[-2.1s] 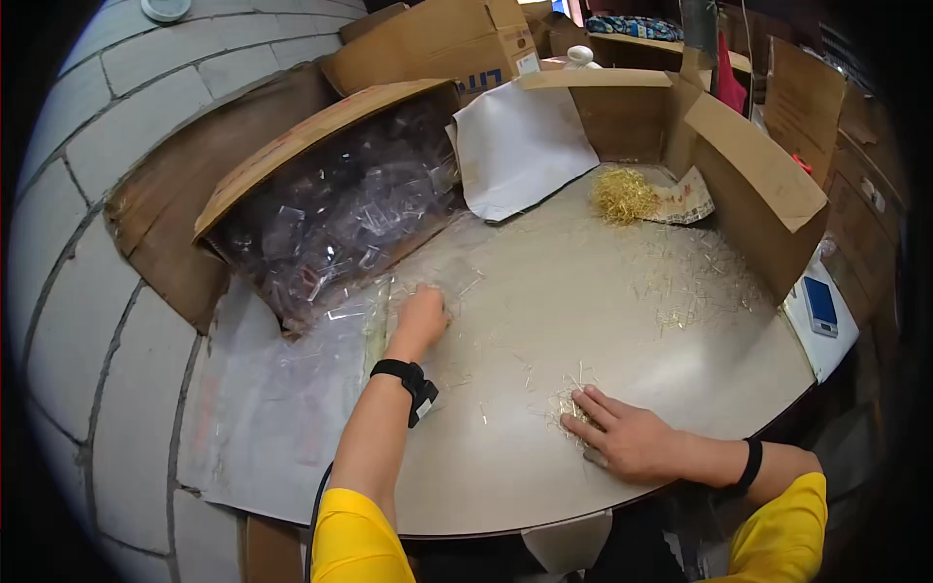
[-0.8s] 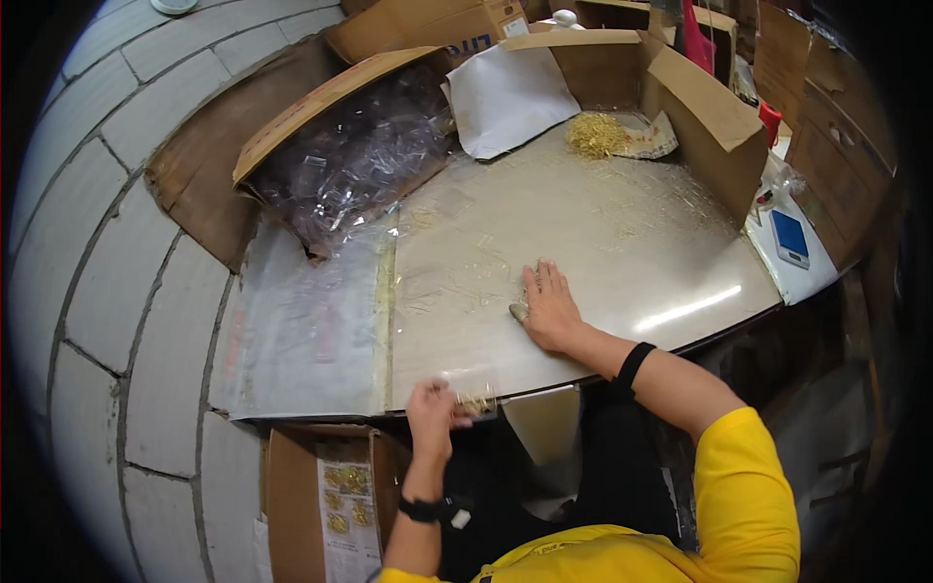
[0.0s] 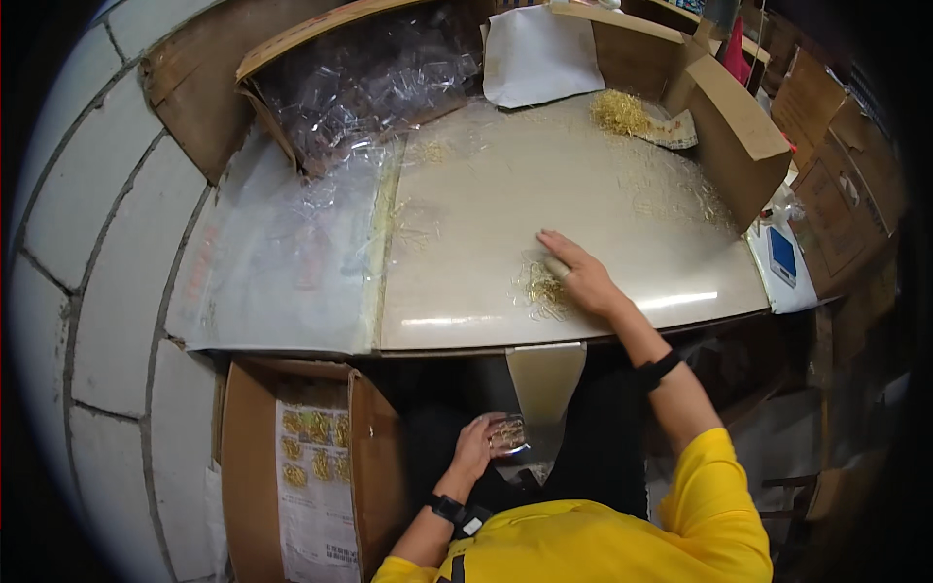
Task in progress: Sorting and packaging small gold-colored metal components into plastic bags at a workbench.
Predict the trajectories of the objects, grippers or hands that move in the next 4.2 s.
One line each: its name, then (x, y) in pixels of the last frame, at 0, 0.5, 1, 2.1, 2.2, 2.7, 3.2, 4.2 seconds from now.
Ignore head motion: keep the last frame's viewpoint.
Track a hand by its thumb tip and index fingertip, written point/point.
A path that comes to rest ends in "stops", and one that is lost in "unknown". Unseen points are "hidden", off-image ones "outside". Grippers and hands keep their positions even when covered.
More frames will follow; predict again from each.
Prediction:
clear plastic box: (506, 434) (537, 347) (537, 359) (535, 405) (545, 422) hidden hidden (474, 460)
bunch of gold pins: (544, 289) (533, 304) hidden hidden hidden hidden hidden hidden
left hand: (486, 416)/(506, 417) (513, 317)/(536, 316) (522, 334)/(537, 338) (518, 370)/(538, 370) (529, 400)/(543, 397) (544, 578)/(550, 576) outside (460, 448)/(468, 443)
right hand: (546, 264)/(540, 238) (565, 294)/(547, 256) (581, 350)/(570, 334) (554, 410)/(536, 382) (565, 415)/(545, 389) (517, 277)/(502, 269) (541, 280)/(517, 274) (542, 281)/(529, 249)

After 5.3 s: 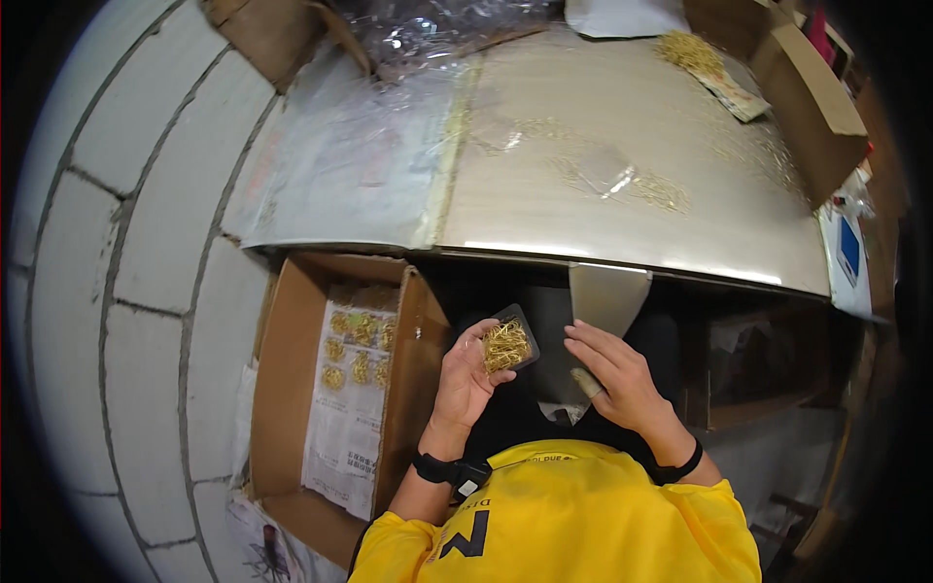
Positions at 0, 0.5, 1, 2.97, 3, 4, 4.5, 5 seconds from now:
clear plastic box: (507, 343) (448, 422) (469, 455) (534, 345) (533, 347) (458, 315) (505, 374) (454, 421)
clear plastic box: (601, 172) (601, 172) (532, 257) (479, 75) stops
left hand: (481, 343)/(494, 323) (455, 451)/(435, 404) (452, 458)/(460, 443) (514, 317)/(535, 322) (512, 318)/(533, 324) (432, 299)/(453, 296) (485, 368)/(494, 360) (422, 423)/(420, 412)
right hand: (580, 372)/(571, 342) (564, 362)/(560, 335) (544, 247)/(557, 209) (608, 338)/(590, 318) (606, 341)/(590, 321) (696, 421)/(692, 404) (681, 447)/(681, 425) (638, 427)/(628, 408)

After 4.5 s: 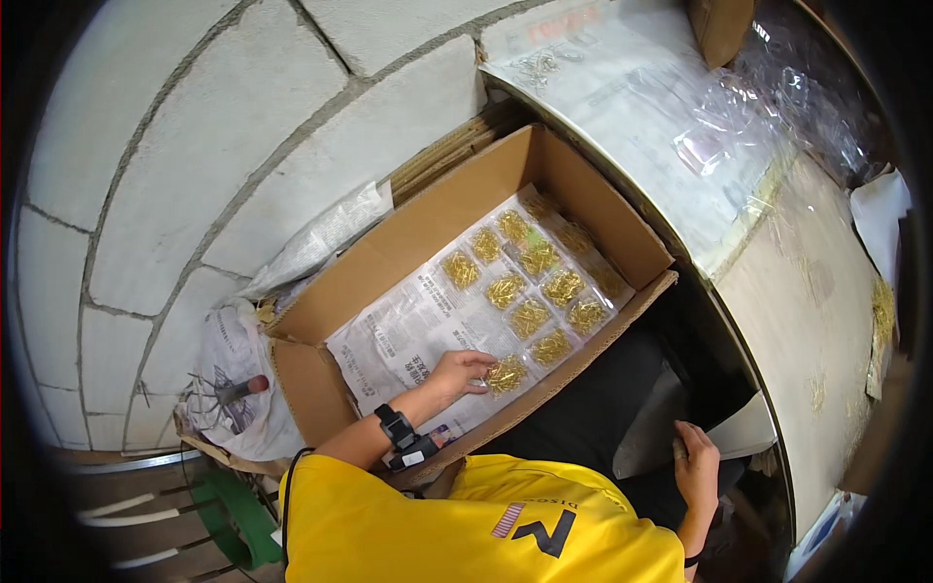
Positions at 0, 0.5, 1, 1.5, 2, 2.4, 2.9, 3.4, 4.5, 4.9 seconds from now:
clear plastic box: (504, 375) (453, 422) hidden hidden hidden hidden hidden hidden hidden hidden
clear plastic box: (478, 76) (478, 76) (478, 76) (478, 284) (418, 387) (440, 442) (509, 445) (532, 437) (540, 418) (520, 434)
bunch of gold pins: (816, 391) (816, 391) (816, 391) (816, 391) (816, 391) (816, 391) (519, 264) (540, 390) hidden hidden
left hand: (485, 368)/(494, 361) (422, 424)/(420, 413) (383, 345)/(382, 339) (485, 290)/(456, 265) (373, 371)/(401, 345) (399, 428)/(430, 420) (486, 430)/(504, 431) (519, 404)/(543, 406) (514, 422)/(527, 419) (516, 426)/(524, 426)
right hand: (681, 447)/(680, 425) (637, 427)/(628, 408) (576, 449)/(557, 432) (574, 319)/(562, 307) (519, 332)/(498, 310) (550, 236)/(559, 217) (517, 262)/(513, 235) (571, 377)/(548, 351) (624, 219)/(642, 201) (558, 283)/(558, 251)

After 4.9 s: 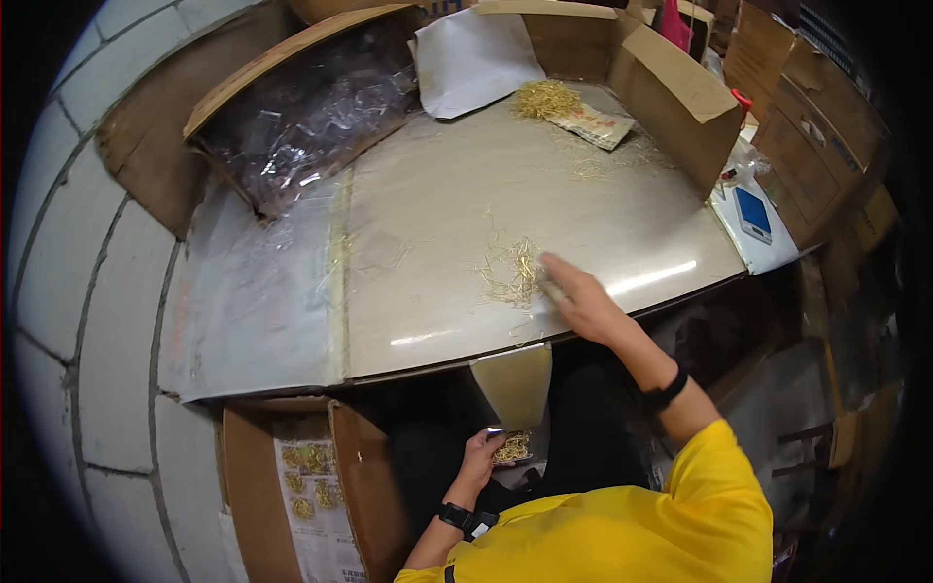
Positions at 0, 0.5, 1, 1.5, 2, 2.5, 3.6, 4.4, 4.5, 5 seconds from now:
left hand: (500, 433)/(508, 432) (508, 415)/(527, 416) (502, 421)/(521, 420) (500, 415)/(521, 414) (500, 436)/(518, 439) (496, 424)/(517, 425) (496, 440)/(505, 421) (502, 427)/(513, 426) (506, 416)/(521, 415) (500, 430)/(520, 437)
right hand: (545, 289)/(544, 256) (537, 405)/(526, 369) (534, 357)/(522, 325) (561, 417)/(547, 400) (554, 442)/(543, 427) (532, 437)/(524, 429) (520, 424)/(514, 411) (513, 386)/(499, 357) (532, 414)/(513, 388) (566, 436)/(556, 423)

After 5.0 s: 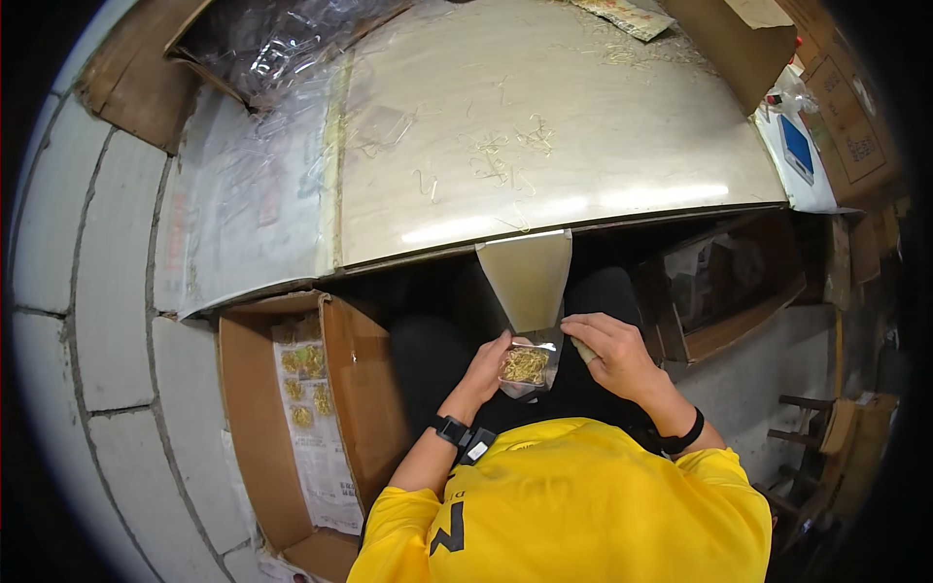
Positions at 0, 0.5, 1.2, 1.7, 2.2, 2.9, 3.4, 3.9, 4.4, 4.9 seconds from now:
clear plastic box: (526, 364) (489, 349) (324, 393) (358, 429) (340, 423) hidden hidden hidden hidden hidden
clear plastic box: (382, 127) (382, 127) (382, 127) (382, 127) (382, 127) (386, 123) (394, 89) (426, 300) (525, 352) (542, 339)
bunch of gold pins: hidden hidden hidden hidden hidden (641, 68) (578, 88) (514, 167) (495, 195) (538, 323)
left hand: (507, 329)/(529, 338) (479, 357)/(488, 322) (323, 422)/(307, 372) (341, 440)/(344, 430) (351, 446)/(345, 436) (388, 137)/(366, 105) (402, 100)/(388, 55) (382, 284)/(425, 273) (504, 315)/(523, 314) (516, 314)/(539, 313)
right hand: (580, 343)/(570, 327) (521, 378)/(500, 349) (492, 356)/(466, 341) (489, 366)/(464, 355) (480, 365)/(466, 348) (676, 68)/(678, 68) (592, 54)/(607, 40) (533, 158)/(537, 117) (492, 210)/(478, 174) (592, 306)/(582, 280)

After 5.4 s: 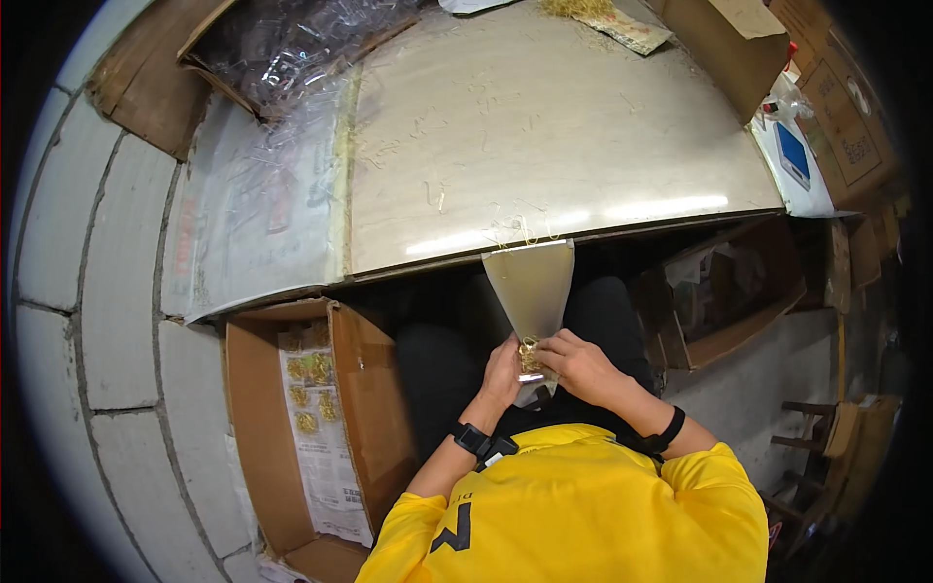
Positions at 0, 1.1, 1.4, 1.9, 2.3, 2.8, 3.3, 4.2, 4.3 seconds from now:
clear plastic box: (535, 360) (545, 345) (539, 367) (534, 369) (524, 354) (508, 327) (505, 341) (477, 355) (477, 356)
left hand: (512, 332)/(534, 328) (521, 317)/(543, 318) (517, 338)/(542, 346) (506, 342)/(532, 340) (497, 334)/(517, 327) (472, 320)/(497, 307) (472, 326)/(499, 315) (443, 343)/(462, 334) (444, 346)/(465, 338)
right hand: (549, 371)/(540, 356) (535, 305)/(512, 275) (605, 336)/(595, 317) (541, 344)/(536, 333) (537, 333)/(533, 327) (514, 373)/(505, 357) (525, 349)/(518, 335) (384, 155)/(370, 152) (379, 157)/(365, 154)

